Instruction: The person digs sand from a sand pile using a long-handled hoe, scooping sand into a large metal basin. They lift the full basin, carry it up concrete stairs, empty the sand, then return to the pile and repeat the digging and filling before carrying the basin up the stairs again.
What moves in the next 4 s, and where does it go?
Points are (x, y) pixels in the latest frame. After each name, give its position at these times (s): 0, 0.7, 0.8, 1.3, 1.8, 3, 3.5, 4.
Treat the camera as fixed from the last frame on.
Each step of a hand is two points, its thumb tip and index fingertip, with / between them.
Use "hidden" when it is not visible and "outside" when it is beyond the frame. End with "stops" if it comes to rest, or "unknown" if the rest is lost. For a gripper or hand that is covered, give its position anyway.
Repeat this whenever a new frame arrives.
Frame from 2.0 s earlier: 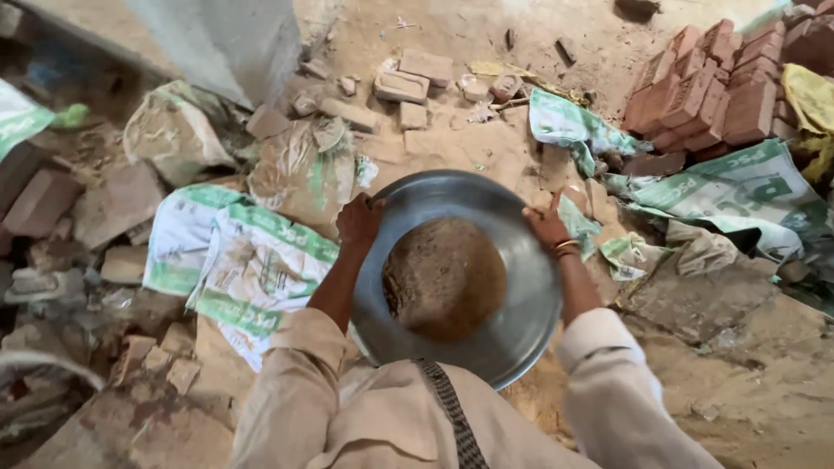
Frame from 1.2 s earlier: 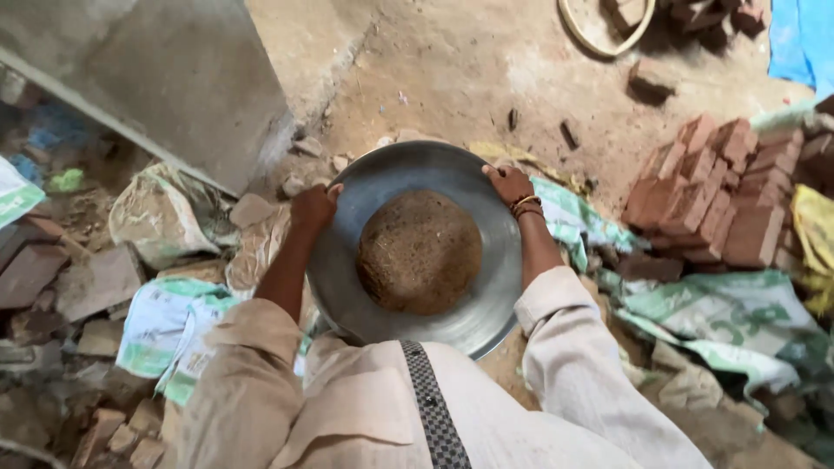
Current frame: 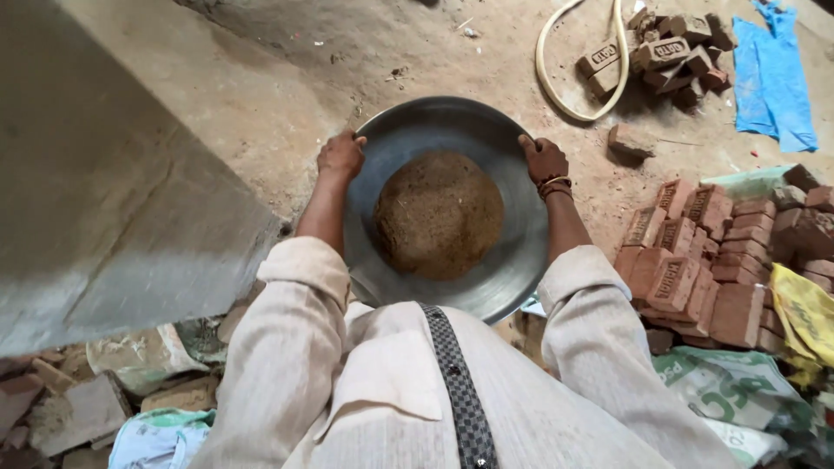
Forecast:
round metal basin of sand: (443, 211) (413, 95) (397, 82) (325, 19) outside outside outside outside
left hand: (363, 140)/(354, 142) (322, 41)/(310, 54) (303, 32)/(291, 47) (225, 14)/(217, 37) outside outside outside outside
right hand: (518, 137)/(533, 163) (462, 3)/(477, 27) outside/(458, 6) outside outside outside outside outside

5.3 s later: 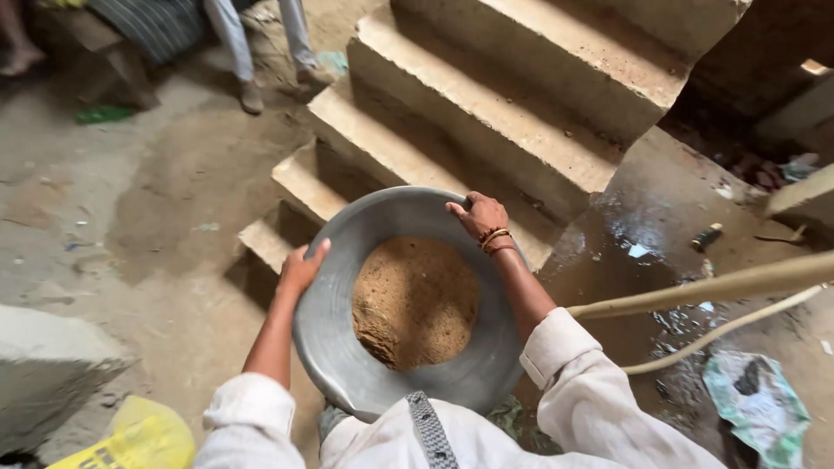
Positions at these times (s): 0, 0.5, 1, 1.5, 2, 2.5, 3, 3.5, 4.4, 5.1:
round metal basin of sand: (410, 301) (393, 232) (431, 177) (479, 148) (524, 87) (547, 45) (550, 19) outside outside outside
left hand: (328, 244)/(313, 252) (325, 171)/(318, 181) (383, 100)/(371, 110) (457, 65)/(444, 71) outside outside outside outside outside outside
right hand: (446, 205)/(467, 206) (434, 145)/(454, 150) (512, 103)/(529, 119) (580, 100)/(592, 120) (645, 48)/(653, 76) (681, 5)/(688, 34) outside/(662, 7) outside outside outside

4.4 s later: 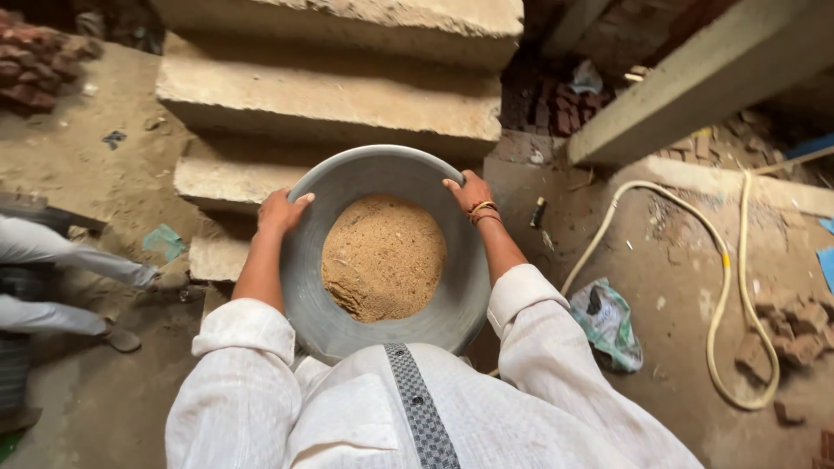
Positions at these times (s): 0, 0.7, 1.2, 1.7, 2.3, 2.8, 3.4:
round metal basin of sand: (384, 255) (362, 184) (317, 121) (327, 58) outside outside outside
left hand: (312, 195)/(297, 195) (283, 121)/(271, 122) (216, 67)/(209, 80) outside/(220, 5) outside outside outside
right hand: (444, 181)/(459, 180) (412, 110)/(433, 109) (369, 20)/(392, 16) outside outside outside outside

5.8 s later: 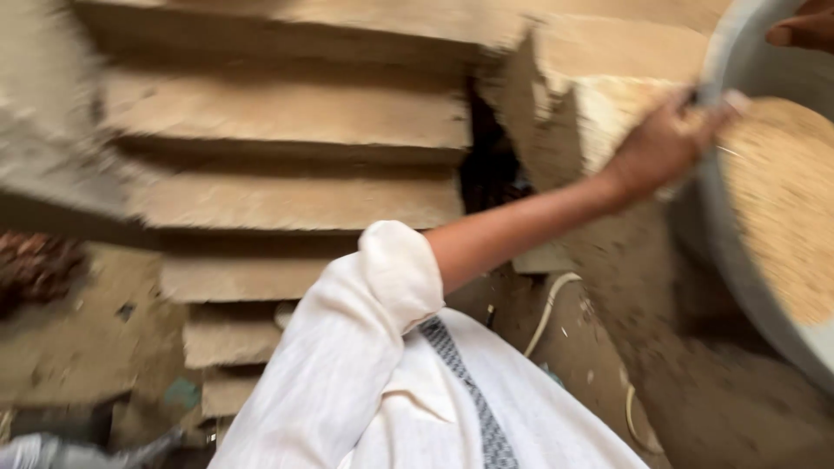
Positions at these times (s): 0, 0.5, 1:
left hand: (717, 107)/(700, 92) (231, 59)/(288, 63) (92, 96)/(129, 76)

